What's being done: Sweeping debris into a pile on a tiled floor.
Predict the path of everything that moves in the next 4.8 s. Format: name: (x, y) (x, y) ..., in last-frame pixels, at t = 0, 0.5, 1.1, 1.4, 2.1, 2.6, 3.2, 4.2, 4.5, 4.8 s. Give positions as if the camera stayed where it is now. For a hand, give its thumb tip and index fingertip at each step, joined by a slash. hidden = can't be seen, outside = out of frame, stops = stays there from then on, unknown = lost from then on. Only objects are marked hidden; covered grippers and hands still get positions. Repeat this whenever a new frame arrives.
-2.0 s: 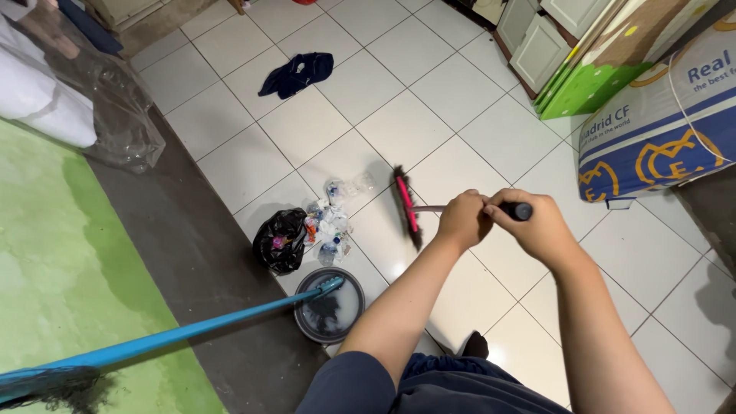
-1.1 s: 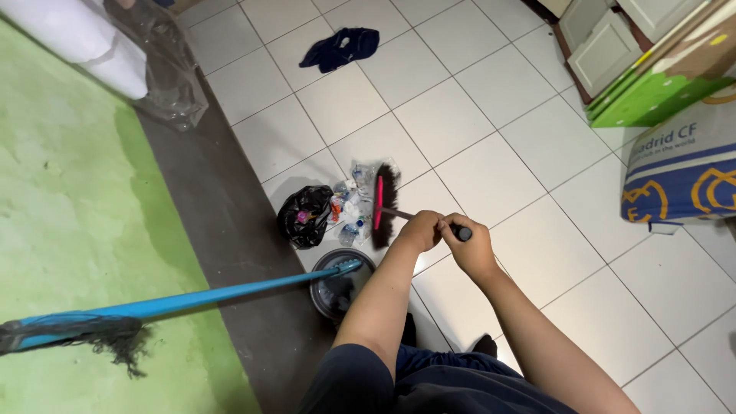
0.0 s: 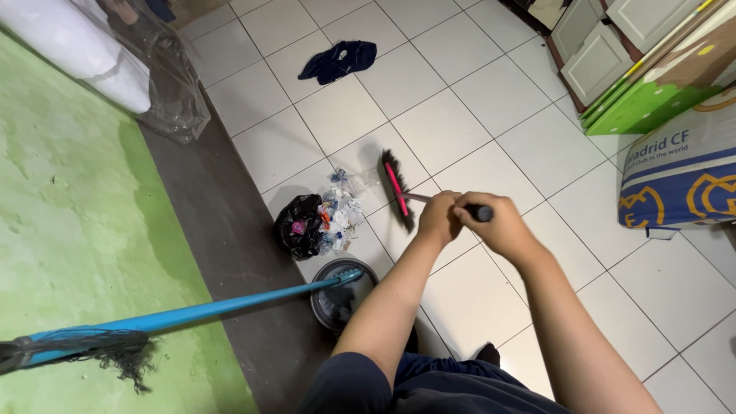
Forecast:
pink broom with black bristles: (415, 198) (372, 213) (350, 228) (365, 218) (393, 207) (364, 222) (375, 216) (440, 219) (416, 219) (377, 210)
pile of paper and plastic litter: (340, 214) (327, 216) (312, 216) (317, 214) (323, 198) stops
left hand: (463, 206)/(464, 208) (414, 220)/(415, 223) (402, 235)/(403, 234) (428, 217)/(428, 218) (453, 200)/(459, 206) (408, 223)/(411, 228) (424, 218)/(429, 221) (477, 226)/(479, 222) (454, 224)/(456, 223) (416, 203)/(419, 207)
right hand: (458, 214)/(458, 209) (411, 226)/(410, 225) (400, 236)/(398, 236) (428, 217)/(427, 216) (451, 201)/(451, 201) (401, 226)/(401, 227) (426, 221)/(426, 220) (489, 231)/(486, 230) (460, 229)/(458, 228) (417, 204)/(417, 205)

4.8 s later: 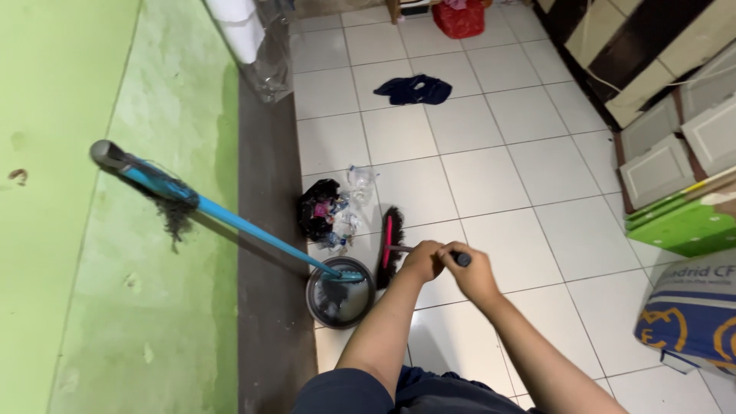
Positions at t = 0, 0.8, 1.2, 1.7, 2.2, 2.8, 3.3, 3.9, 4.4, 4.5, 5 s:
pink broom with black bristles: (403, 248) (488, 303) (499, 330) (509, 347) outside outside outside outside outside outside outside
left hand: (442, 254)/(443, 259) (558, 331)/(550, 339) (535, 377)/(533, 377) outside/(538, 412) outside outside outside outside outside outside outside
right hand: (441, 252)/(440, 253) (552, 314)/(551, 319) (538, 366)/(538, 366) outside outside outside outside outside outside outside outside

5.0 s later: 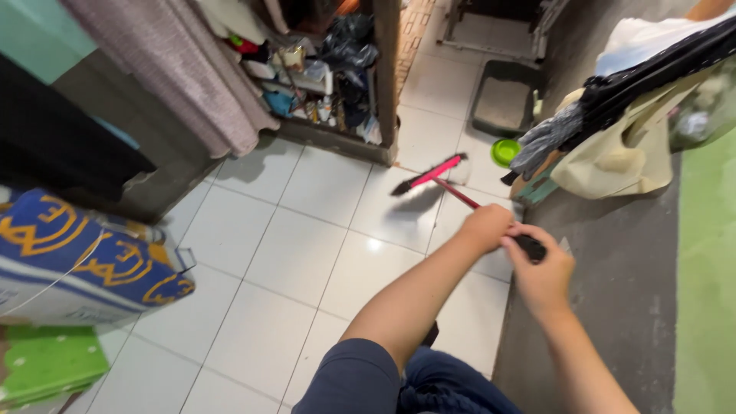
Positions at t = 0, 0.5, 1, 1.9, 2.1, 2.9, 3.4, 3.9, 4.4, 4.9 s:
pink broom with black bristles: (462, 197) (495, 158) (526, 215) (526, 208) (515, 227) (479, 293) (481, 273) (426, 359) outside outside
left hand: (509, 234)/(505, 231) (506, 195)/(504, 197) (541, 261)/(539, 255) (523, 261)/(536, 253) (505, 276)/(512, 263) (456, 339)/(464, 339) (447, 313)/(469, 320) (390, 402)/(400, 394) outside outside
right hand: (506, 238)/(513, 232) (512, 197)/(515, 185) (555, 252)/(557, 249) (543, 257)/(544, 249) (520, 272)/(521, 265) (464, 368)/(471, 364) (450, 332)/(460, 322) outside/(393, 412) outside outside

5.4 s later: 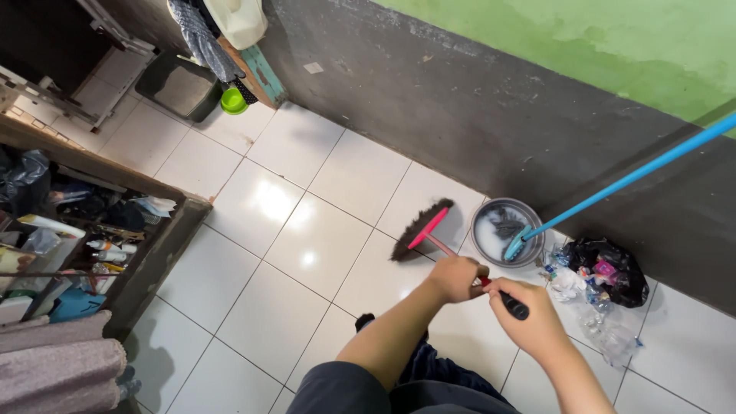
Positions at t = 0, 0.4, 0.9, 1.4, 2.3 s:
pink broom with black bristles: (444, 248) (388, 222) (361, 248) (426, 289) (456, 304)
left hand: (484, 291)/(479, 281) (430, 264)/(424, 257) (392, 281)/(390, 271) (455, 332)/(450, 323) (484, 336)/(481, 329)
right hand: (491, 295)/(489, 289) (444, 280)/(441, 273) (390, 294)/(388, 290) (452, 348)/(453, 340) (515, 375)/(511, 370)

